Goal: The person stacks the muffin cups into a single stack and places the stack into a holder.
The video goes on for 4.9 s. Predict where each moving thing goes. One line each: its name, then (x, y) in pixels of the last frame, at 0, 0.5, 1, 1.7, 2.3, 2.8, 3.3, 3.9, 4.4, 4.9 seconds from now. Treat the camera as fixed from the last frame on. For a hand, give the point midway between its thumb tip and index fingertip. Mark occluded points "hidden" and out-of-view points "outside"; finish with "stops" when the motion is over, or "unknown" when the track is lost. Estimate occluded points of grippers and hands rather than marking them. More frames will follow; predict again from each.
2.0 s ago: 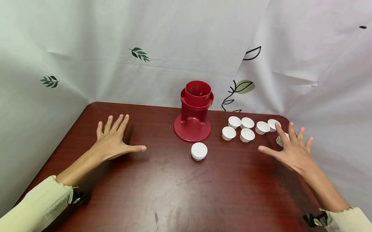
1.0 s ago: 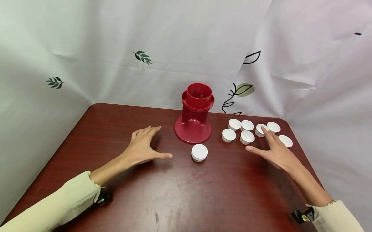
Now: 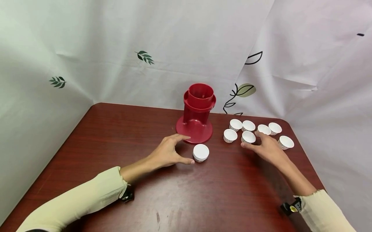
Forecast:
white paper muffin cup: (248, 138) (248, 137) (247, 137) (248, 138) (251, 136) (240, 135) (224, 139) (210, 145) (204, 148) (202, 150)
left hand: (190, 150) (200, 152) (201, 153) stops
right hand: (246, 138) (246, 138) (243, 140) (244, 141) (248, 135) (237, 135) (221, 139) (206, 147) (201, 149) (199, 152)

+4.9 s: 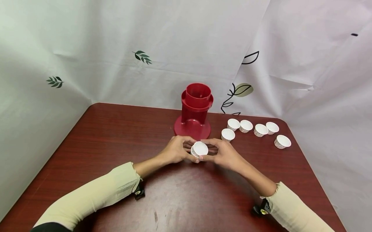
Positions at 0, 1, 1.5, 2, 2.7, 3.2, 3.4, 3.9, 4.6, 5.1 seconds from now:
right hand: (197, 151) (198, 153) (197, 154) (205, 148) (228, 136) (229, 137) (226, 137) (223, 138) (223, 135) (221, 135)

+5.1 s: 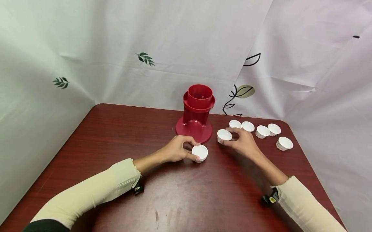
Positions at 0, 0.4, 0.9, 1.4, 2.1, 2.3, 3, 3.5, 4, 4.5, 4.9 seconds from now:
white paper muffin cup: (224, 136) (224, 138) (216, 142) (207, 146) (202, 150) stops
right hand: (222, 136) (221, 138) (213, 143) (204, 148) (198, 152) stops

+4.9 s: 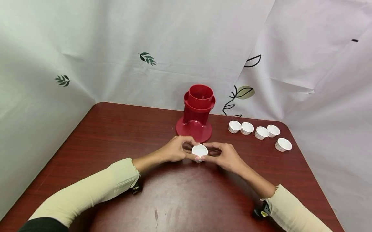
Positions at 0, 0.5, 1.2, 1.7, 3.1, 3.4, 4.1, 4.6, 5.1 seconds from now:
right hand: (199, 153) (206, 151) (220, 145) (229, 143) (253, 137) (258, 137) (269, 137) (277, 136) (284, 138)

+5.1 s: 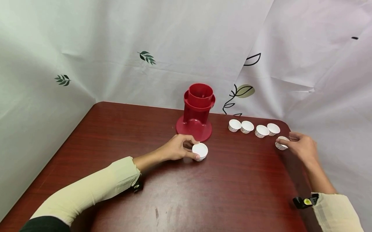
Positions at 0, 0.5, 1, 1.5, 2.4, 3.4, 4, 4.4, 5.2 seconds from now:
white paper muffin cup: (282, 143) (283, 143) (284, 143) (285, 141) (273, 137) (253, 137) (241, 139) (234, 141) (220, 142)
right hand: (284, 137) (288, 141) (285, 145) (285, 141) (272, 136) (250, 136) (237, 138) (229, 139) (216, 141)

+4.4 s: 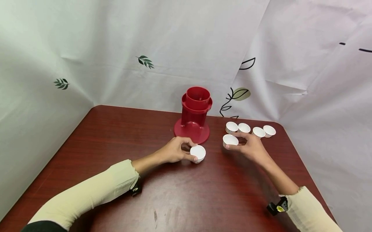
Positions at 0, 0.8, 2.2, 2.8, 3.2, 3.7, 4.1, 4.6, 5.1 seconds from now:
white paper muffin cup: (231, 141) (217, 143) (203, 146) (201, 149) (198, 151) stops
right hand: (226, 140) (213, 143) (198, 147) (196, 152) stops

